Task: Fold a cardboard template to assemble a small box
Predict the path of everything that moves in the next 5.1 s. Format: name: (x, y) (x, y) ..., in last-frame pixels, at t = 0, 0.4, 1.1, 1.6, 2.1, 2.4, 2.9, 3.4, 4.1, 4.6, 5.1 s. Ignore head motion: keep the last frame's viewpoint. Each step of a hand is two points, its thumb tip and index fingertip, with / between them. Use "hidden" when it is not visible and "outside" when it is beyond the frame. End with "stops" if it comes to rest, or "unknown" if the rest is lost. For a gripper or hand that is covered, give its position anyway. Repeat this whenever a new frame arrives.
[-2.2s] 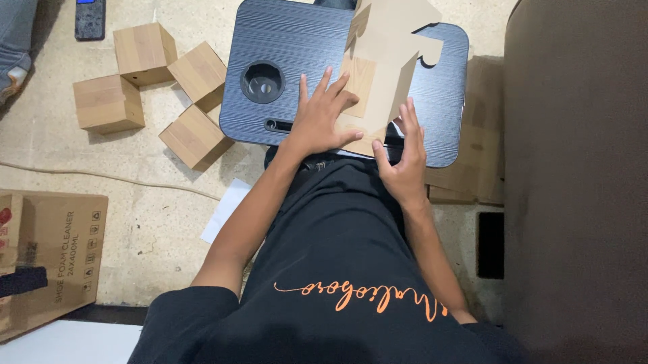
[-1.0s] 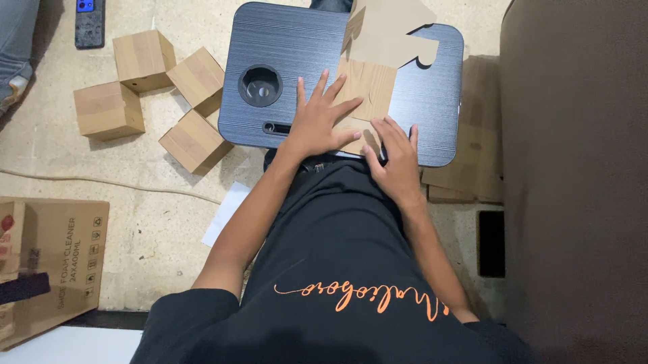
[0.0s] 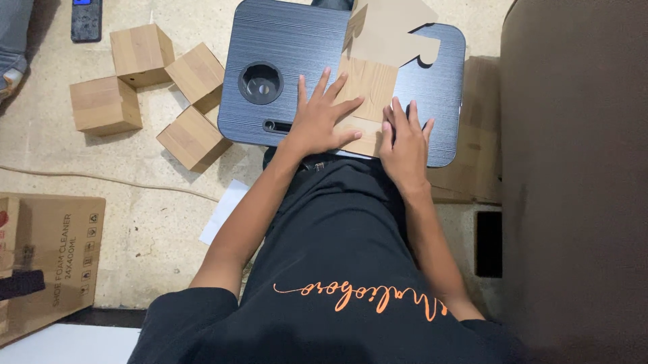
right hand: (386, 125)/(394, 99) (398, 107)/(401, 80) (399, 77)/(401, 55) (398, 102)/(397, 71) (394, 120)/(389, 96) (390, 135)/(385, 111) (391, 138)/(385, 112) (397, 109)/(391, 83) (405, 96)/(392, 64) (365, 154)/(383, 76) (374, 133)/(385, 71)

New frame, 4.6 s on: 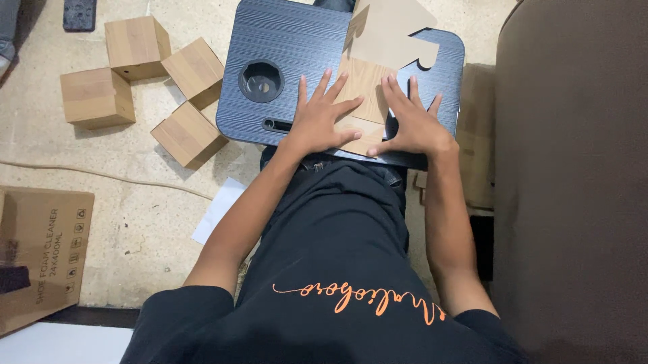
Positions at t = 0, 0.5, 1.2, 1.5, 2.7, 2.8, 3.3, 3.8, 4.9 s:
wood-patterned cardboard box template: (374, 73) (375, 73) (390, 66) (388, 69) (372, 94) (373, 95) (371, 105) stops
left hand: (360, 136)/(362, 101) (359, 137)/(361, 102) (342, 106)/(348, 93) (351, 115)/(356, 108) (360, 131)/(351, 101) (360, 130)/(349, 104) (357, 127)/(339, 115) (363, 129)/(360, 102) (373, 130)/(357, 104)
right hand: (366, 156)/(386, 78) (375, 135)/(388, 74) (357, 113)/(380, 96) (352, 120)/(373, 97) (373, 181)/(370, 148) (383, 180)/(382, 149) (394, 182)/(395, 149) (379, 172)/(386, 126) (388, 145)/(378, 150)

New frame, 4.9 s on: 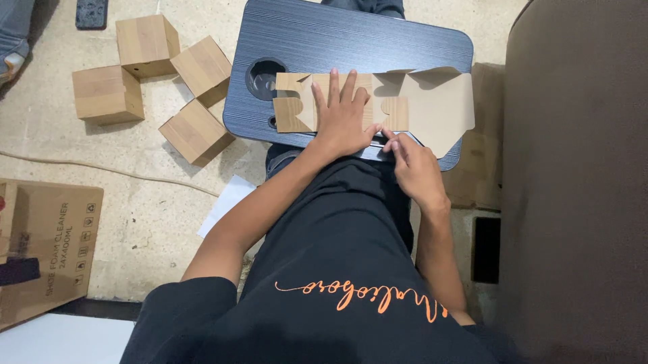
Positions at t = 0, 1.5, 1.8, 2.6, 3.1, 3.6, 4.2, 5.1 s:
wood-patterned cardboard box template: (377, 102) (378, 101) (376, 100) (368, 99) (352, 87) (350, 88) (348, 88) (345, 87)
left hand: (379, 129)/(364, 102) (379, 129)/(365, 104) (378, 129)/(363, 103) (368, 127)/(356, 96) (380, 121)/(385, 79) (380, 118)/(380, 83) stops
right hand: (395, 144)/(384, 149) (405, 141)/(394, 147) (412, 146)/(400, 153) (438, 149)/(423, 153) (401, 142)/(392, 152) (393, 141)/(385, 151) (424, 138)/(413, 151) (430, 151)/(425, 156)

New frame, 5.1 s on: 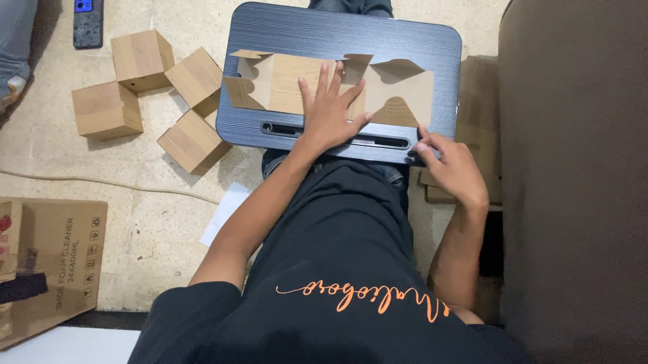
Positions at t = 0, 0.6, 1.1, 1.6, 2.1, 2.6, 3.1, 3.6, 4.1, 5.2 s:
wood-patterned cardboard box template: (332, 88) (324, 85) (322, 84) (321, 83) stops
left hand: (371, 116)/(363, 82) (364, 116)/(351, 77) (369, 118)/(390, 91) (382, 115)/(393, 95) (403, 127)/(388, 94) (401, 130)/(389, 93) (401, 130)/(388, 93) (400, 129)/(388, 97) (400, 128)/(388, 96) (334, 114)/(329, 92)
right hand: (421, 147)/(416, 152) (393, 95)/(400, 68) (397, 108)/(396, 92) (420, 114)/(413, 110) (406, 117)/(405, 111) (408, 103)/(413, 105) (413, 80)/(421, 86) (411, 87)/(419, 79) (400, 121)/(415, 95) (393, 116)/(411, 86)

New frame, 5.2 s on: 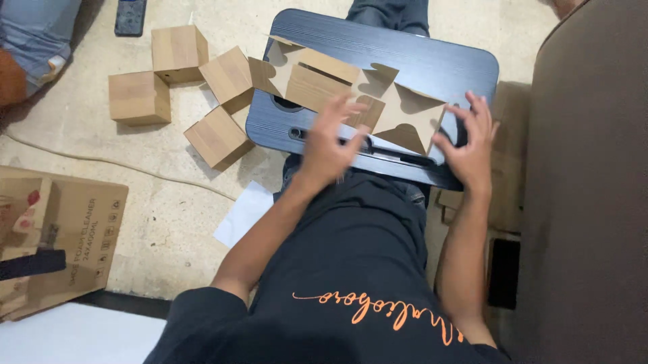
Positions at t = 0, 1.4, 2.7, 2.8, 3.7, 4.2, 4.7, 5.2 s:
wood-patterned cardboard box template: (351, 95) (396, 104) (407, 108) (407, 107) (418, 104) (431, 105) (431, 99) (406, 73)
left hand: (367, 130)/(365, 108) (366, 111)/(366, 105) (374, 134)/(375, 111) (371, 135)/(371, 102) (365, 118)/(367, 93) (378, 116)/(392, 93) (370, 115)/(385, 101) (413, 143)/(412, 111)
right hand: (424, 137)/(446, 109) (424, 127)/(439, 114) (410, 132)/(401, 124) (411, 132)/(403, 123) (417, 133)/(403, 119) (414, 134)/(400, 122) (410, 131)/(405, 117) (387, 138)/(417, 107)

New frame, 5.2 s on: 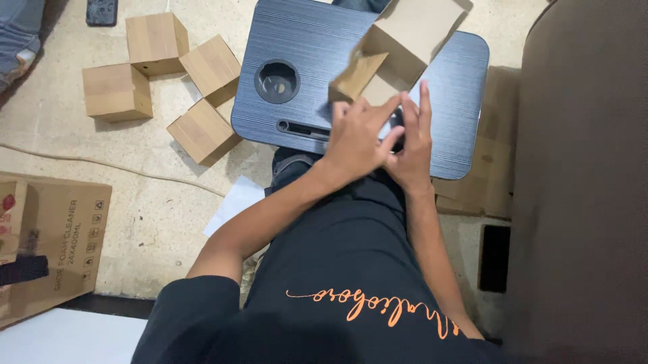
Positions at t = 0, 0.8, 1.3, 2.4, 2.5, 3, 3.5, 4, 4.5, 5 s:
wood-patterned cardboard box template: (393, 59) (405, 47) (381, 55) (346, 84) (345, 84) (349, 81) (345, 80) (370, 94) stops
left hand: (402, 132)/(399, 99) (399, 78)/(412, 74) (384, 91)/(374, 94) (386, 132)/(401, 120) (386, 135)/(401, 124) (372, 132)/(386, 122) (371, 125)/(389, 121) (379, 132)/(404, 91) (380, 127)/(389, 95) (377, 130)/(399, 114)
right hand: (376, 127)/(405, 94) (367, 132)/(388, 113) (414, 122)/(414, 122) (418, 132)/(419, 115) (415, 135)/(415, 120) (409, 136)/(410, 141) (404, 135)/(403, 136) (421, 135)/(418, 142) (422, 142)/(421, 153) (417, 136)/(418, 142)

